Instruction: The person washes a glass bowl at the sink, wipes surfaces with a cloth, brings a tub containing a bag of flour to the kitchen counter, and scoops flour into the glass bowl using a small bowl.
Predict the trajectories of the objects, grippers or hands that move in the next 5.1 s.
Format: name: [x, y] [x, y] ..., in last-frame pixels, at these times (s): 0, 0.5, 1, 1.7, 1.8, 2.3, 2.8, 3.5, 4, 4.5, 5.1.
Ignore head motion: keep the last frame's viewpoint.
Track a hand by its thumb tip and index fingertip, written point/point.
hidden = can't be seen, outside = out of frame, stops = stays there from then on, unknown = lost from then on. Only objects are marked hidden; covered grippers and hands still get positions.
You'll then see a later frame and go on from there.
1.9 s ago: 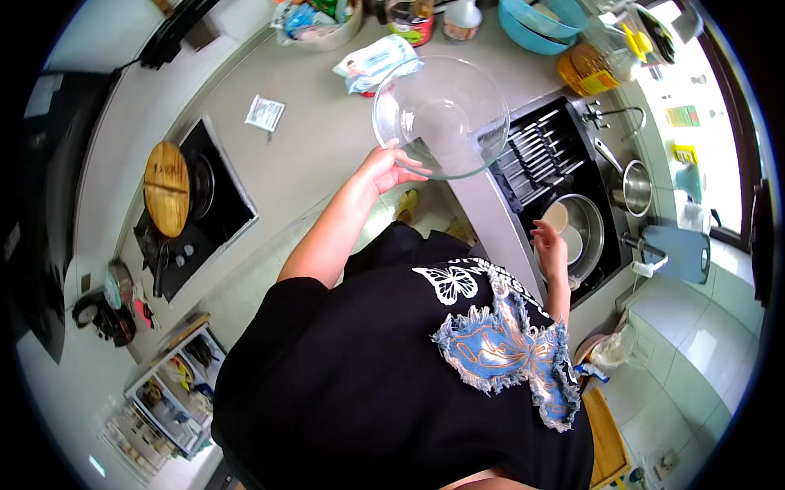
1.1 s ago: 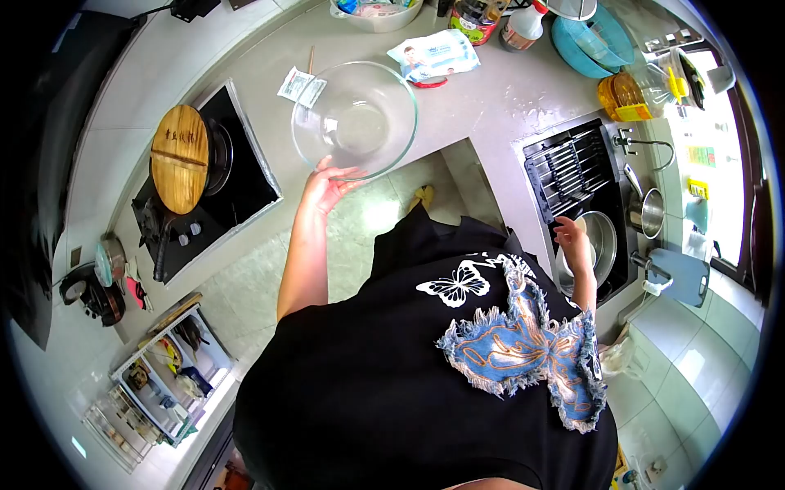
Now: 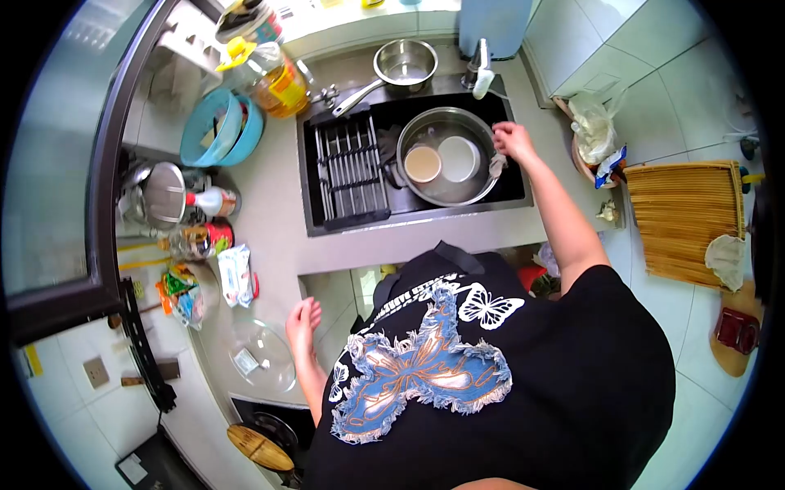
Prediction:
chrome faucet with white cloth-wrapped spout: [482, 70] [470, 74] [469, 75] [477, 78] [480, 77] [502, 74] [502, 74] [502, 74] [502, 74] [502, 74] hidden
left hand: [309, 302]/[314, 299] [450, 109]/[458, 113] [457, 111]/[467, 109] [469, 129]/[468, 125] [457, 141]/[457, 136] [436, 151]/[437, 144] [465, 160]/[451, 136] [433, 158]/[428, 149] [397, 181]/[410, 155] [359, 219]/[354, 212] [351, 402]/[352, 397]
right hand: [494, 132]/[490, 128] [480, 50]/[478, 51] [471, 98]/[464, 101] [485, 83]/[485, 75] [487, 71]/[490, 57] [494, 118]/[497, 115] [462, 162]/[451, 147] [470, 162]/[460, 154] [464, 131]/[440, 127] [456, 154]/[451, 147] [365, 213]/[359, 216]

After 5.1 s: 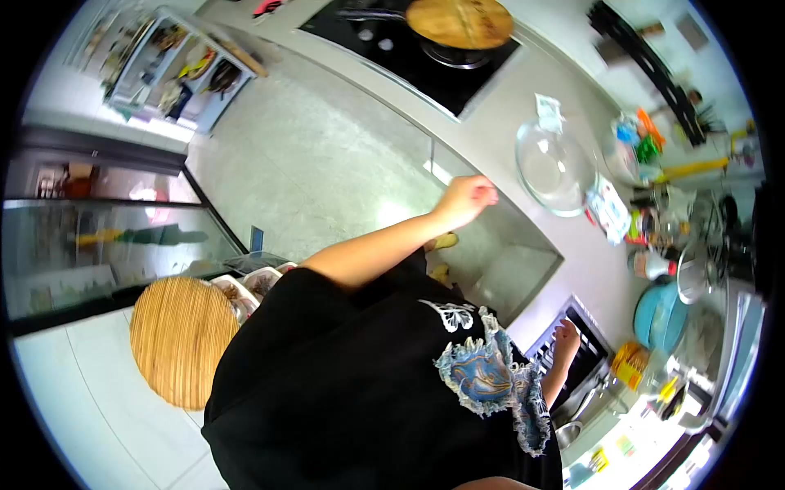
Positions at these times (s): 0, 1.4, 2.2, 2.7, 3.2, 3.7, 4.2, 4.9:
left hand: [492, 194]/[491, 196] [171, 191]/[173, 189] [129, 166]/[130, 164] [117, 165]/[118, 161] [93, 167]/[94, 165] [90, 191]/[86, 192] [89, 222]/[88, 224] [89, 266]/[89, 265]
right hand: [560, 328]/[561, 320] [281, 67]/[280, 69] [208, 62]/[209, 63] [145, 114]/[147, 117] [96, 169]/[95, 169] [91, 200]/[91, 198] [101, 207]/[101, 208] [112, 179]/[112, 182]

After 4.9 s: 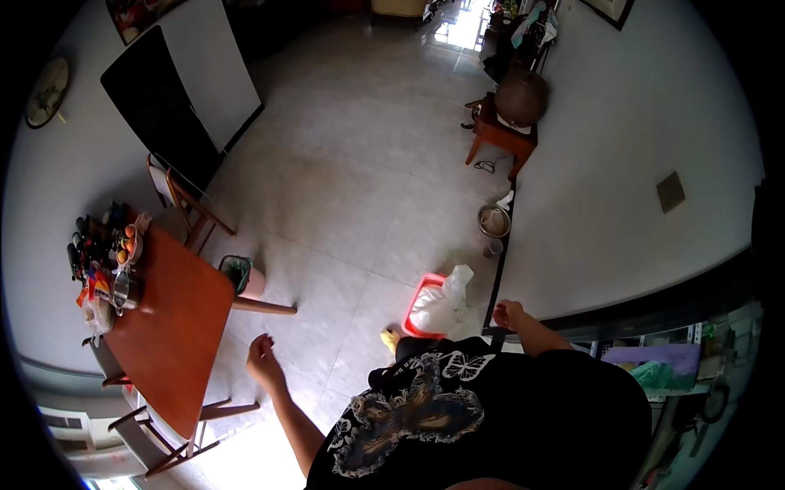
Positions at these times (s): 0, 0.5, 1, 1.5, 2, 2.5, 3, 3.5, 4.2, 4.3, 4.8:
left hand: [264, 344]/[266, 337] [261, 253]/[264, 250] [351, 150]/[354, 151] [379, 140]/[385, 139] [290, 54]/[294, 54] [316, 51]/[318, 51] [287, 53]/[289, 54] outside outside outside outside
right hand: [498, 300]/[496, 306] [458, 259]/[453, 263] [446, 359]/[443, 359] [438, 351]/[432, 350] [445, 191]/[440, 194] [470, 276]/[465, 282] [437, 129]/[438, 134] [539, 55]/[538, 53] outside [559, 4]/[559, 4] [579, 16]/[579, 16]

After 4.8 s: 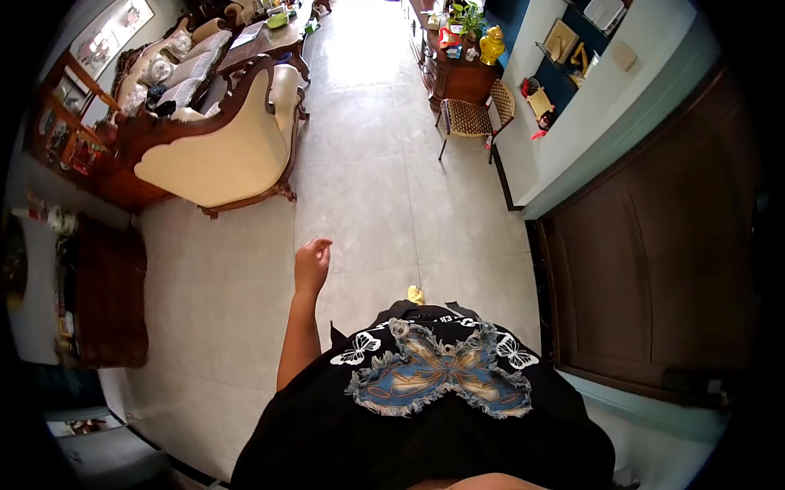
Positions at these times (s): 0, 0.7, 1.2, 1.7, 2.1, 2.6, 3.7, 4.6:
soft pack of tissues: [434, 21] [434, 21] [434, 21] [434, 21] [434, 21] outside outside [425, 1]
left hand: [326, 246]/[328, 242] outside outside outside outside outside outside outside
right hand: [514, 349]/[513, 352] [418, 15]/[418, 15] outside outside outside outside outside outside

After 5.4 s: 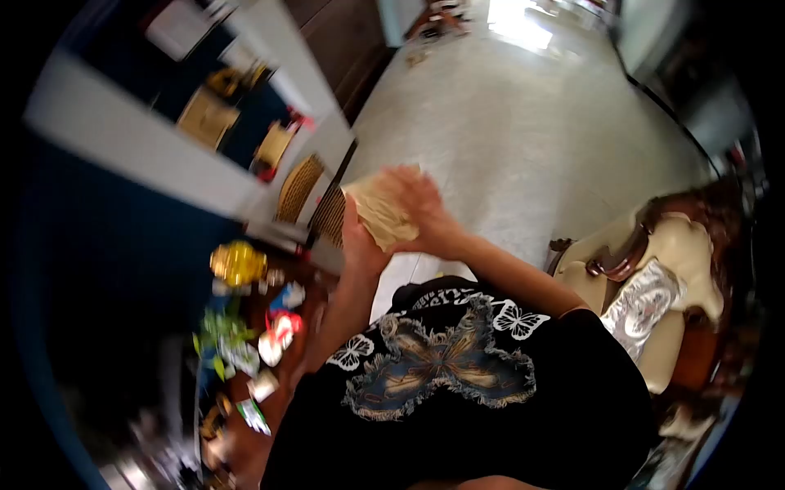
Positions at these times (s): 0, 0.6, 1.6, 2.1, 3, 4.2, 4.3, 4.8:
beige paper tissue: [381, 211] outside outside outside outside outside outside outside
left hand: [348, 194]/[383, 178] outside outside outside outside outside outside outside
right hand: [389, 250]/[386, 180] outside outside outside outside outside outside outside

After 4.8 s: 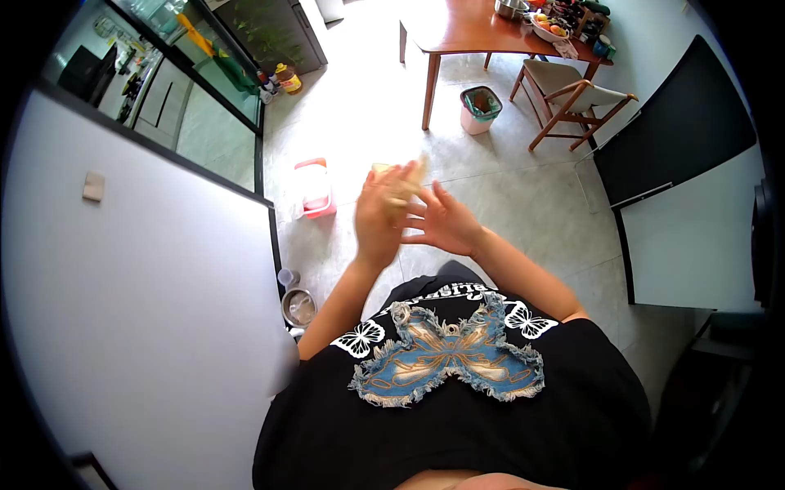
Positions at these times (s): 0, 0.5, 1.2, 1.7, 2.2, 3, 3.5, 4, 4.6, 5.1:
beige paper tissue: [400, 181] [337, 75] [300, 50] [316, 72] hidden hidden hidden hidden hidden hidden
pink plastic tub with white bag of flour: [314, 189] [314, 189] [314, 189] [314, 189] [294, 166] [302, 150] [295, 80] [231, 33] [188, 22] [178, 12]
left hand: [412, 199]/[398, 165] [340, 49]/[368, 29] [278, 55]/[298, 48] [283, 135]/[282, 140] [291, 198]/[287, 205] [296, 176]/[292, 176] [277, 99]/[274, 104] [206, 58]/[204, 61] [165, 43]/[165, 46] [157, 29]/[157, 31]
right hand: [435, 186]/[399, 189] [365, 58]/[337, 66] [307, 45]/[293, 49] [313, 68]/[311, 68] [305, 140]/[307, 138] [316, 125]/[316, 125] [322, 56]/[324, 56] [260, 10]/[264, 11] [209, 3]/[212, 4] outside

